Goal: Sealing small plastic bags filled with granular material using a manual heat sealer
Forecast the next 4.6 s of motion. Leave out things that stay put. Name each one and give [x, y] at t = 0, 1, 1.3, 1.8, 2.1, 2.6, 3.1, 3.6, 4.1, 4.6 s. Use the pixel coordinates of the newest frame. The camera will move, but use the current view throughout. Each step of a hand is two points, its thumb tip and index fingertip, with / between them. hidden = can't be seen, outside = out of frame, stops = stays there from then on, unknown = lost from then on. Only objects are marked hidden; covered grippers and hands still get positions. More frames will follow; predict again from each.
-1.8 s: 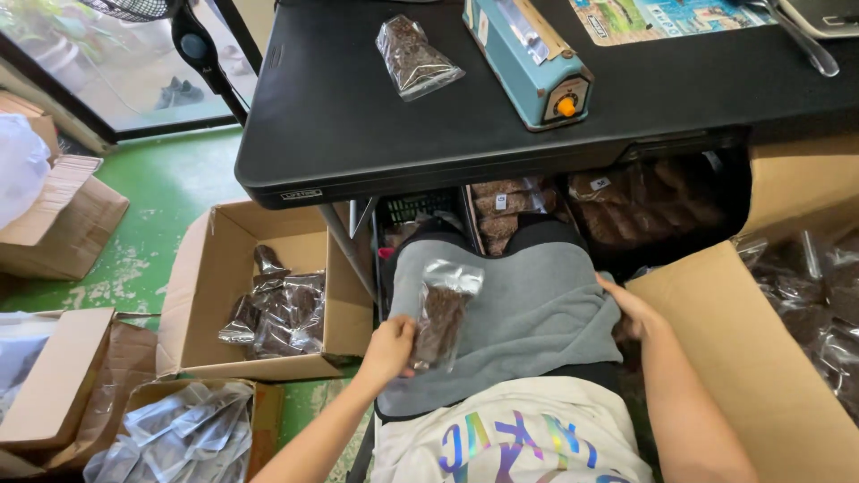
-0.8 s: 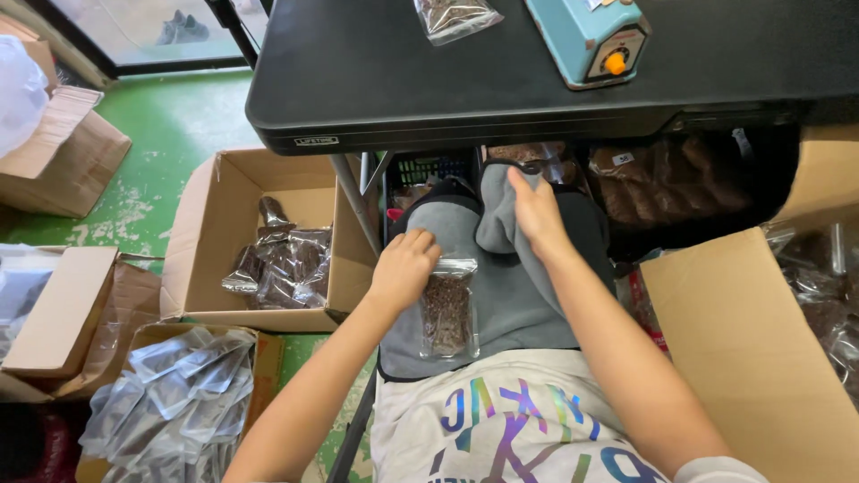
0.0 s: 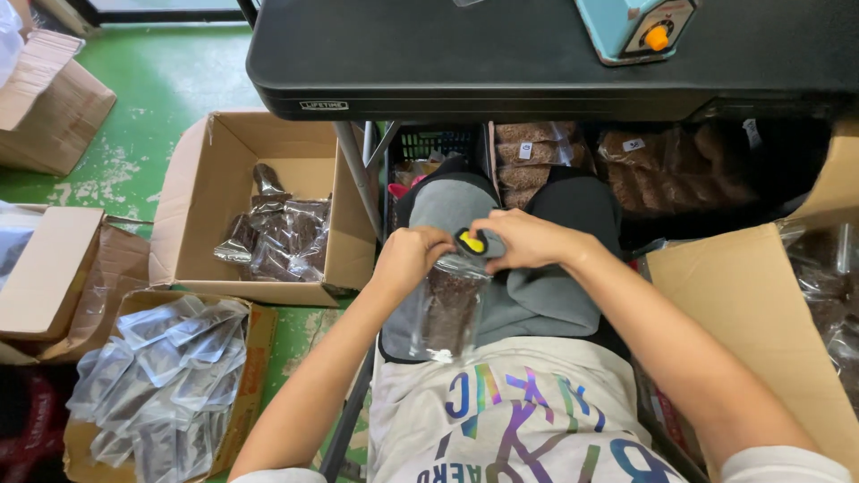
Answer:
gray and yellow cloth: [503, 288] [504, 291] [503, 288] [492, 280] [503, 284] [507, 257] stops
clear bag of brown granules: [450, 309] [443, 316] [447, 303] [471, 301] [474, 309] [493, 247] [461, 48] outside stops
left hand: [449, 246]/[453, 244] [452, 259]/[454, 253] [464, 261]/[435, 217] [467, 261]/[443, 219] [472, 260]/[433, 216] [490, 189]/[426, 124] [459, 107]/[425, 44] [731, 166]/[755, 131] [839, 393]/[818, 372] [830, 390]/[804, 378]
right hand: [487, 272]/[467, 232] [472, 273]/[453, 223] [469, 256]/[472, 221] [464, 246]/[467, 218] [455, 257]/[457, 247] [601, 176]/[610, 124] [491, 68]/[476, 75] [685, 160]/[684, 137] [803, 439]/outside [830, 446]/outside

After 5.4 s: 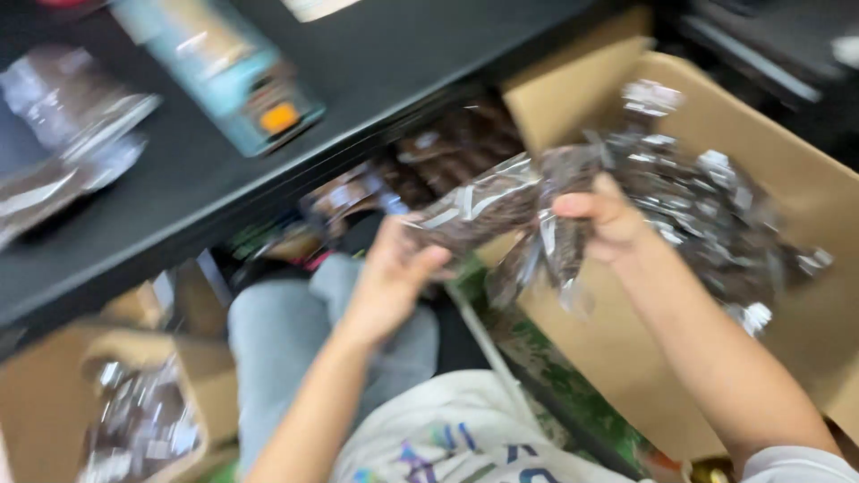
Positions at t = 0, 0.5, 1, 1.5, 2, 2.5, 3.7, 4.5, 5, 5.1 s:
gray and yellow cloth: [322, 349] [346, 306] [369, 291] [342, 304] [315, 325] [300, 320] [324, 314] [295, 325] [341, 313] [330, 317]
clear bag of brown granules: [476, 209] [253, 390] [322, 412] [339, 390] [334, 401] [345, 402] [355, 392] [353, 402] [223, 381] [89, 299]
clear bag of brown granules: [566, 221] outside stops
clear bag of brown granules: [517, 268] hidden hidden hidden hidden hidden hidden hidden [339, 413] [339, 413]
left hand: [443, 249]/[432, 217] [200, 383]/[212, 340] [272, 369]/[274, 374] [275, 374]/[275, 361] [275, 379]/[279, 380] [288, 354]/[295, 348] [322, 361]/[279, 347] [310, 361]/[269, 346] [129, 360]/[42, 360] outside
right hand: [546, 210]/[539, 167] [307, 276]/[316, 253] [386, 167]/[393, 174] [314, 264]/[324, 278] [292, 336]/[300, 329] [323, 359]/[282, 328] [318, 310]/[317, 291] [286, 401]/[278, 391] [351, 273]/[356, 258] [354, 262]/[361, 255]

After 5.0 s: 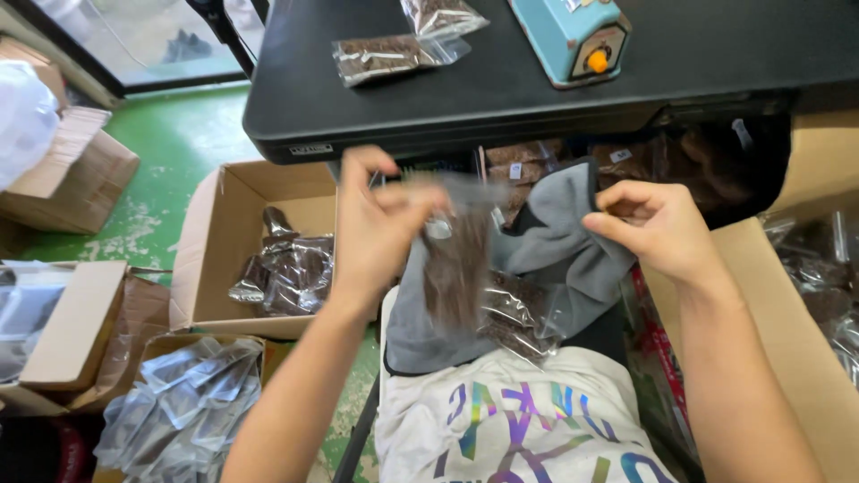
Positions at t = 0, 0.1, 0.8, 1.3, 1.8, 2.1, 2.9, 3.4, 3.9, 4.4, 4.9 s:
gray and yellow cloth: [517, 262] [508, 260] [539, 256] [530, 262] [491, 272] [491, 270] [478, 264] [472, 262] [482, 260] [479, 272] [481, 272]
clear bag of brown granules: [458, 258] [436, 144] [403, 84] stops
clear bag of brown granules: [517, 301] [517, 301] [512, 304] [432, 278] [450, 309] [452, 329] [448, 330] [437, 334] [456, 304] [441, 312] [463, 319]
left hand: [436, 202]/[393, 173] [414, 98]/[367, 86] [539, 319]/[541, 295] [479, 276]/[448, 262] [445, 284]/[450, 283] [442, 286]/[447, 272] [439, 277]/[438, 281] [451, 279]/[453, 278] [442, 250]/[444, 249] [450, 271]/[429, 234] [461, 277]/[433, 247]
right hand: [587, 221]/[597, 211] [597, 212]/[608, 209] [671, 174]/[668, 171] [639, 173]/[641, 165] [459, 246]/[483, 228] [493, 248]/[507, 247] [441, 289]/[453, 265] [481, 308]/[477, 284] [450, 200]/[461, 177] [457, 262]/[444, 231] [448, 258]/[443, 228]

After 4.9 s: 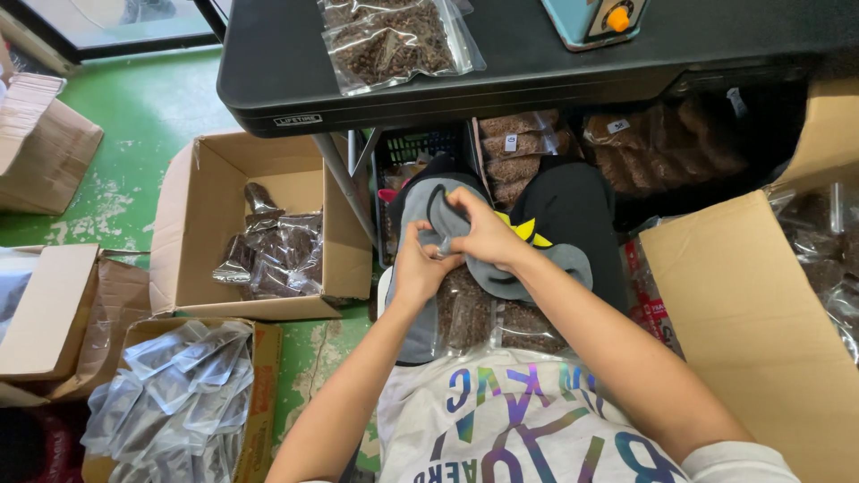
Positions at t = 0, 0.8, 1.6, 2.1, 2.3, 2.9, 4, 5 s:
gray and yellow cloth: [483, 255] [490, 259] [492, 234] [526, 228] [532, 228] [499, 249] [490, 250] [484, 261]
clear bag of brown granules: [463, 303] [422, 59] outside outside stops
clear bag of brown granules: [533, 329] [533, 329] [533, 329] [537, 327] [506, 291] [454, 304] [454, 309] [427, 306]
left hand: [461, 260]/[431, 229] [440, 106]/[424, 57] [463, 47]/[431, 2] [534, 357]/[543, 303] [496, 315]/[519, 266] [423, 256]/[437, 256] [437, 249]/[436, 253] [427, 247]/[430, 245]
right hand: [448, 241]/[443, 209] [496, 163]/[506, 158] [513, 63]/[516, 55] [646, 81]/[647, 74] [637, 87]/[635, 81] [520, 179]/[514, 180] [439, 269]/[444, 229] [468, 283]/[470, 253]

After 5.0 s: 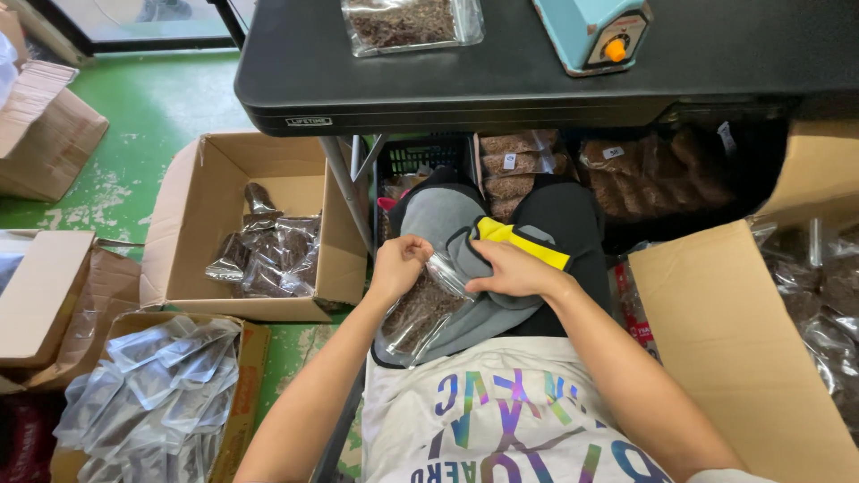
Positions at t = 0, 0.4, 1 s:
clear bag of brown granules: [424, 309] [430, 298] [348, 29]
left hand: [427, 252]/[430, 251] [433, 233]/[438, 233] outside
right hand: [466, 289]/[470, 260] [443, 246]/[451, 246] [517, 189]/[535, 206]

